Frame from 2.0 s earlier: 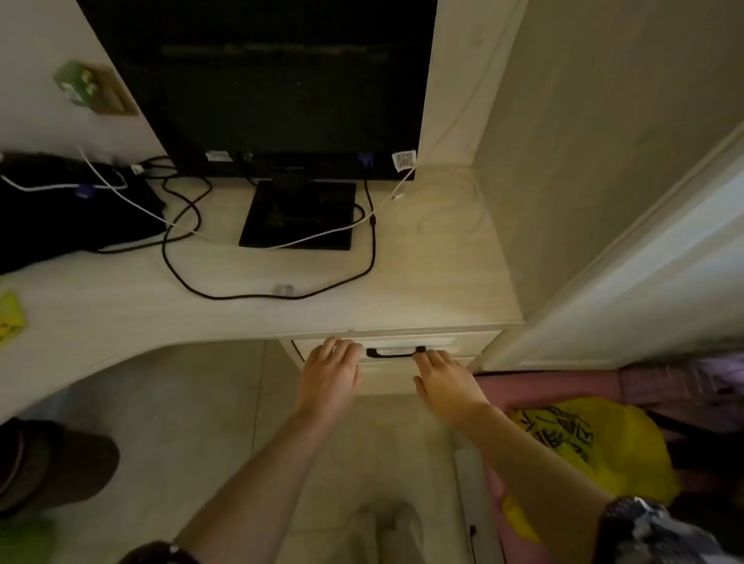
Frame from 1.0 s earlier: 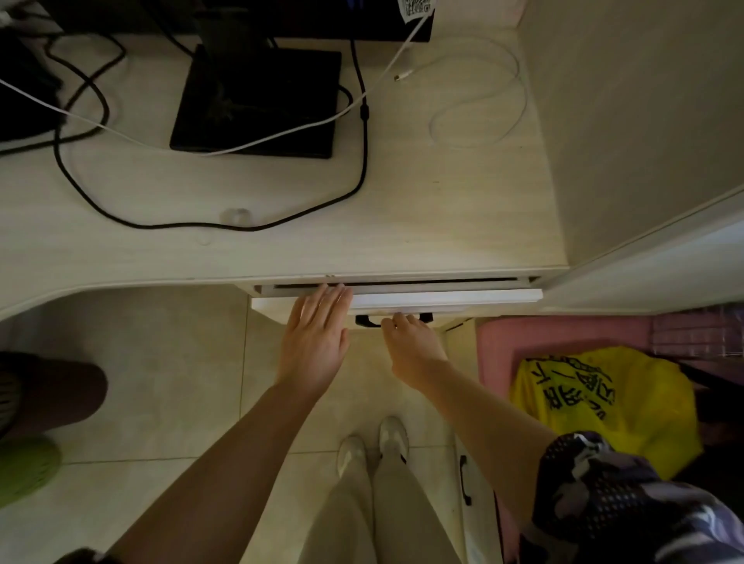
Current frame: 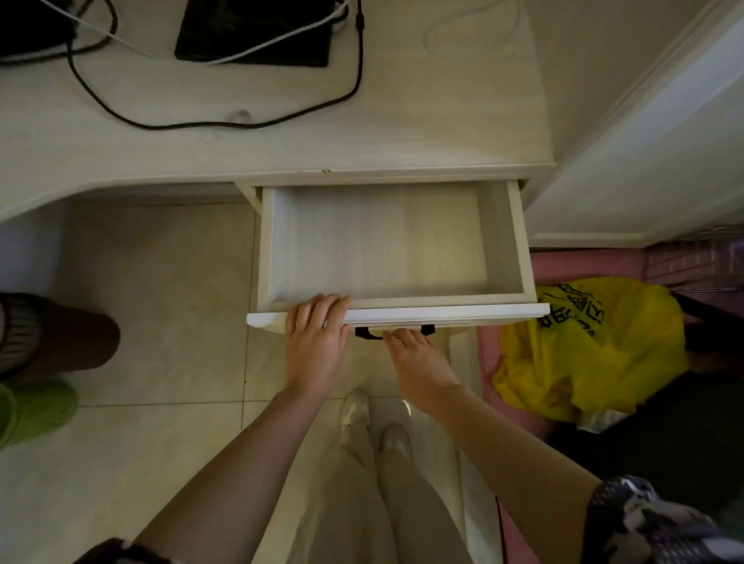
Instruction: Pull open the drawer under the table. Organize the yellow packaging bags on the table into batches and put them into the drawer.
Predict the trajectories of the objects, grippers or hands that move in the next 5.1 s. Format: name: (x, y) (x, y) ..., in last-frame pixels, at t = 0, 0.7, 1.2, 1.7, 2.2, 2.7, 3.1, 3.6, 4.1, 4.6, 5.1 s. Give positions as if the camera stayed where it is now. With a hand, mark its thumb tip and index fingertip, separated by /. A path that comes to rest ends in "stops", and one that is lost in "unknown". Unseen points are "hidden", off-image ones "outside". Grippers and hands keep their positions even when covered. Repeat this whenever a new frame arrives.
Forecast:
white wooden drawer with black handle: (395, 254) (397, 270) (403, 268) (433, 243) (433, 243) (433, 243) hidden hidden hidden hidden hidden
left hand: (346, 326)/(343, 300) (352, 394)/(349, 367) (331, 408)/(329, 369) (159, 485)/(162, 459) outside outside outside outside outside outside outside
right hand: (403, 360)/(385, 323) (408, 419)/(393, 384) (390, 428)/(381, 406) (217, 459)/(217, 445) outside outside outside outside outside outside outside

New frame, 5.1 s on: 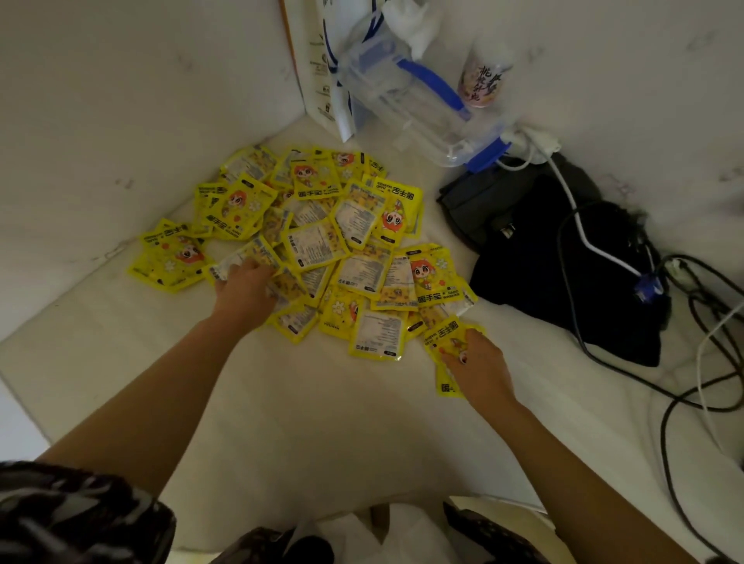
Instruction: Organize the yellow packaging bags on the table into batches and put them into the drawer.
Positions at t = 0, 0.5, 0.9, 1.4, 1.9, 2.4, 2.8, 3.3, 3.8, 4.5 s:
bunch of yellow packets: (277, 285) (284, 303) (280, 317) (275, 315) (310, 252) (316, 254) (311, 264) (287, 315) (322, 417) outside
bunch of yellow packets: (451, 345) (454, 360) (452, 361) (452, 346) (401, 269) (370, 267) (367, 270) (405, 306) (427, 415) outside
left hand: (271, 296)/(269, 271) (277, 316)/(272, 291) (273, 329)/(263, 302) (269, 315)/(253, 309) (305, 256)/(299, 250) (314, 251)/(304, 222) (312, 266)/(296, 246) (296, 312)/(275, 305) (320, 415)/(315, 400) outside/(342, 554)
right hand: (443, 348)/(459, 354) (446, 359)/(473, 350) (443, 359)/(466, 352) (442, 339)/(462, 337) (390, 257)/(419, 242) (354, 258)/(381, 245) (357, 256)/(381, 248) (397, 302)/(413, 281) (423, 409)/(437, 397) outside

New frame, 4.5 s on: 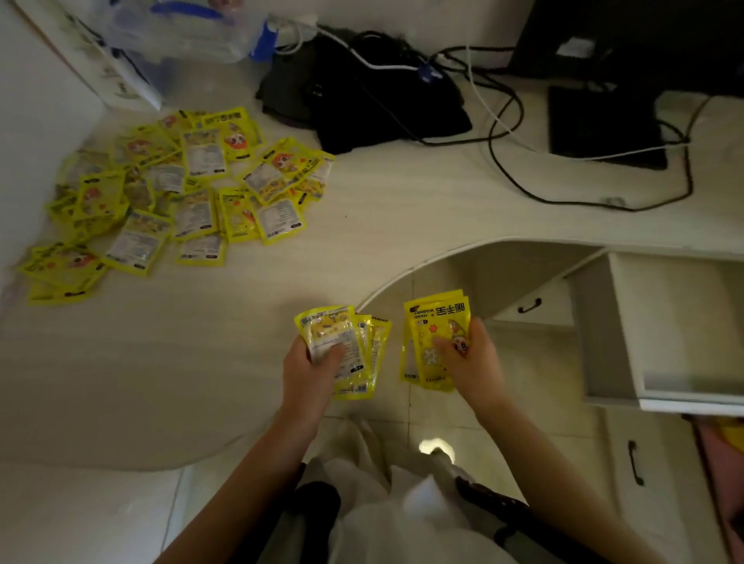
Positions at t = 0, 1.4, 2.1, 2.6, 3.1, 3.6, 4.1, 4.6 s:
bunch of yellow packets: (342, 351) (707, 448) (721, 362) (676, 355) (637, 361) (654, 358) stops
bunch of yellow packets: (436, 340) outside outside outside (694, 356) stops
left hand: (340, 346)/(332, 336) (717, 445)/(704, 434) (725, 357)/(714, 349) (681, 350)/(664, 347) (639, 359)/(628, 357) (661, 359)/(652, 363) (707, 383)/(691, 373) (627, 456)/(609, 440)
right hand: (436, 337)/(444, 326) outside outside outside (695, 357)/(692, 352) (743, 368)/(728, 361) outside (666, 397)/(641, 387)

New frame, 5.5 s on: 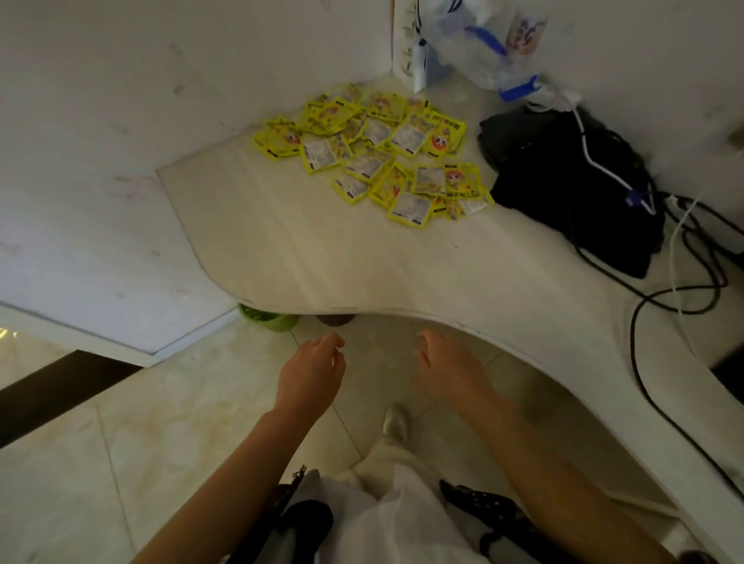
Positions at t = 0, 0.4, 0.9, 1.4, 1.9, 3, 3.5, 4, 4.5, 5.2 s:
bunch of yellow packets: (367, 164) (367, 164) (367, 164) (372, 160) (357, 188) (333, 154) (335, 156) (329, 153) (341, 197) (351, 205)
bunch of yellow packets: (429, 180) (429, 180) (429, 180) (428, 178) (429, 189) (461, 181) (455, 175) (462, 166) (487, 206) (461, 191)
left hand: (339, 347)/(342, 339) (352, 278)/(352, 274) (349, 189)/(350, 190) (370, 163)/(369, 156) (364, 186)/(352, 178) (333, 161)/(325, 139) (329, 164)/(324, 144) (334, 157)/(321, 145) (350, 194)/(340, 188) (362, 198)/(347, 194)
right hand: (419, 344)/(419, 331) (428, 260)/(427, 253) (431, 184)/(433, 187) (426, 169)/(447, 171) (421, 184)/(449, 172) (459, 178)/(478, 179) (458, 174)/(467, 169) (463, 161)/(468, 154) (484, 199)/(500, 192) (460, 184)/(470, 176)

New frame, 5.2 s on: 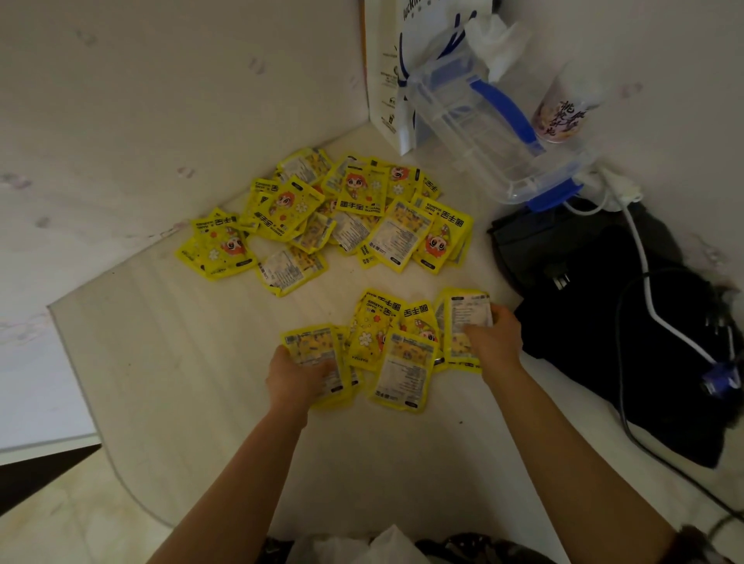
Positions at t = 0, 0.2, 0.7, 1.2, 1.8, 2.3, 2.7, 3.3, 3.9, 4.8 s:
bunch of yellow packets: (316, 364) (313, 364) (284, 359) (301, 379) (311, 410) (362, 534) outside outside outside outside
bunch of yellow packets: (466, 328) (462, 317) (481, 308) (483, 354) (437, 448) outside outside outside outside outside
left hand: (329, 359)/(309, 351) (328, 361)/(307, 353) (297, 355)/(273, 346) (315, 376)/(293, 363) (321, 409)/(308, 392) (377, 559)/(378, 516) outside outside outside outside
right hand: (465, 326)/(478, 307) (466, 316)/(475, 297) (489, 308)/(504, 285) (493, 354)/(505, 335) (447, 461)/(468, 443) outside outside outside outside outside

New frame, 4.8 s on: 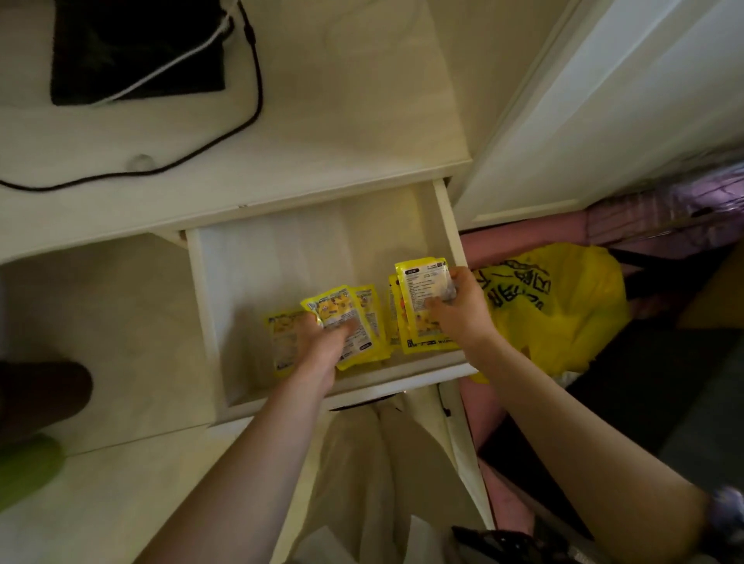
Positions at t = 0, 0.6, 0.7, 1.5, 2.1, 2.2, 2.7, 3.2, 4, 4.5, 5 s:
bunch of yellow packets: (346, 326) (373, 326) (373, 326) (373, 326) (373, 326) (373, 326) hidden hidden hidden hidden hidden
bunch of yellow packets: (423, 303) (413, 315) (413, 316) (415, 313) (415, 313) (415, 313) hidden hidden hidden hidden hidden
left hand: (358, 317)/(334, 314) (344, 330)/(344, 324) (332, 331)/(337, 326) (276, 396)/(275, 380) outside outside outside outside outside outside outside
right hand: (428, 300)/(437, 279) (421, 314)/(421, 302) (424, 319)/(422, 310) (370, 357)/(362, 335) (140, 502)/(139, 473) (86, 521)/(91, 492) outside outside outside outside outside

